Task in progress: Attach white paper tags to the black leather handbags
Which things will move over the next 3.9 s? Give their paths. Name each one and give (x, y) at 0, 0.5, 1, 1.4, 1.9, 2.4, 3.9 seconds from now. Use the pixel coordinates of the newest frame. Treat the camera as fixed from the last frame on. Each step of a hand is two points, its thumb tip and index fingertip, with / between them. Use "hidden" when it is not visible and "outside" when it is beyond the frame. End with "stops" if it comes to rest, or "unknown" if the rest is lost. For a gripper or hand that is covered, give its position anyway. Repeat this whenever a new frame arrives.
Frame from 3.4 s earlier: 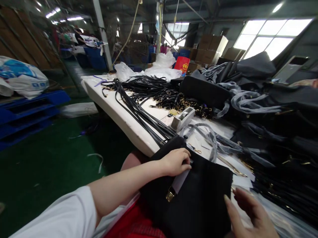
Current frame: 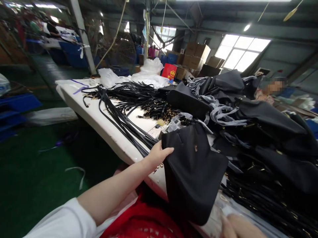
black leather handbag with gold clasp: (193, 171) (191, 168) (180, 183) (185, 203) (180, 200) (175, 197) (174, 197)
black leather tag with thin strap: hidden hidden (257, 221) (210, 180) (179, 173) (178, 164) (191, 162)
left hand: (176, 148)/(174, 142) (174, 136)/(175, 137) (170, 143)/(167, 141) (221, 200)/(222, 177) (182, 168)/(181, 178) (180, 164)/(180, 176) (199, 162)/(196, 164)

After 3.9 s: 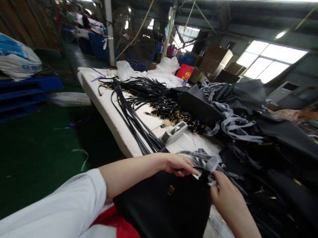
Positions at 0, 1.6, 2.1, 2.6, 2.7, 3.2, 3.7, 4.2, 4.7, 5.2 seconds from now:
black leather handbag with gold clasp: (166, 206) hidden hidden (185, 197) (180, 205) (173, 208) (173, 207) (171, 204) (169, 197) (171, 200)
black leather tag with thin strap: (191, 172) hidden hidden (198, 194) (199, 192) (201, 191) (209, 181) (217, 198) (214, 196) (202, 195)

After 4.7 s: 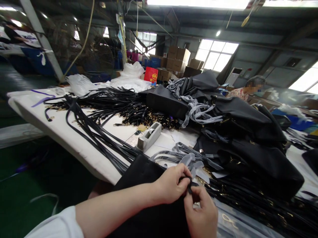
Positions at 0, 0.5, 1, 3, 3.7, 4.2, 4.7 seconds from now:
black leather handbag with gold clasp: (147, 208) (149, 210) (143, 211) (143, 219) (157, 214) (154, 215) (148, 220)
black leather tag with thin strap: (190, 186) (180, 190) (178, 191) (172, 201) (171, 176) (159, 175) (168, 188)
left hand: (187, 182)/(189, 179) (178, 194)/(180, 188) (173, 196)/(176, 192) (172, 177)/(167, 177) (179, 177)/(174, 183) (165, 175)/(165, 175) (171, 182)/(172, 195)
right hand: (188, 192)/(188, 194) (185, 189)/(183, 195) (183, 191)/(180, 197) unknown

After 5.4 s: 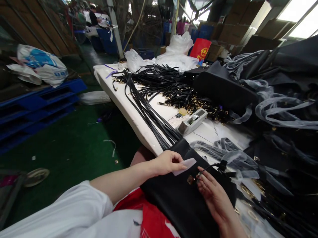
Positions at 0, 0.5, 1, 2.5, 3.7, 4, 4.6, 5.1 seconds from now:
black leather tag with thin strap: (191, 168) (191, 174) (195, 176) (197, 181) (201, 178) (201, 180) (203, 176) (203, 177)
white paper slip: (184, 166) (182, 178) (186, 179) (185, 183) (195, 178) (192, 185) (196, 183) (203, 178)
left hand: (189, 169)/(184, 168) (186, 182)/(181, 180) (190, 184)/(185, 181) (202, 187)/(197, 190) (207, 187)/(206, 185) (206, 185)/(207, 181) (212, 178)/(209, 166) (212, 174)/(207, 186)
right hand: (202, 176)/(201, 169) (206, 178)/(205, 175) (203, 179)/(201, 175) (213, 192)/(213, 189) (210, 183)/(211, 180) (208, 182)/(207, 183) (211, 178)/(211, 179) (211, 177)/(210, 178)

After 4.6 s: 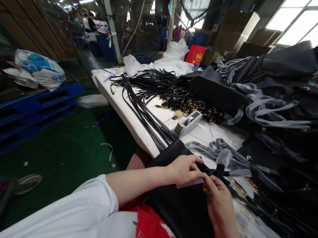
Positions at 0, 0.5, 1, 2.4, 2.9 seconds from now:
white paper slip: (191, 182) (197, 177) (199, 170) hidden hidden
left hand: (205, 176)/(203, 165) (206, 172)/(201, 184) (198, 171)/(192, 173) (193, 177)/(188, 179) unknown
right hand: (204, 176)/(205, 178) (204, 175)/(204, 177) (200, 172)/(196, 175) (178, 120)/(181, 126) (176, 126)/(178, 128)

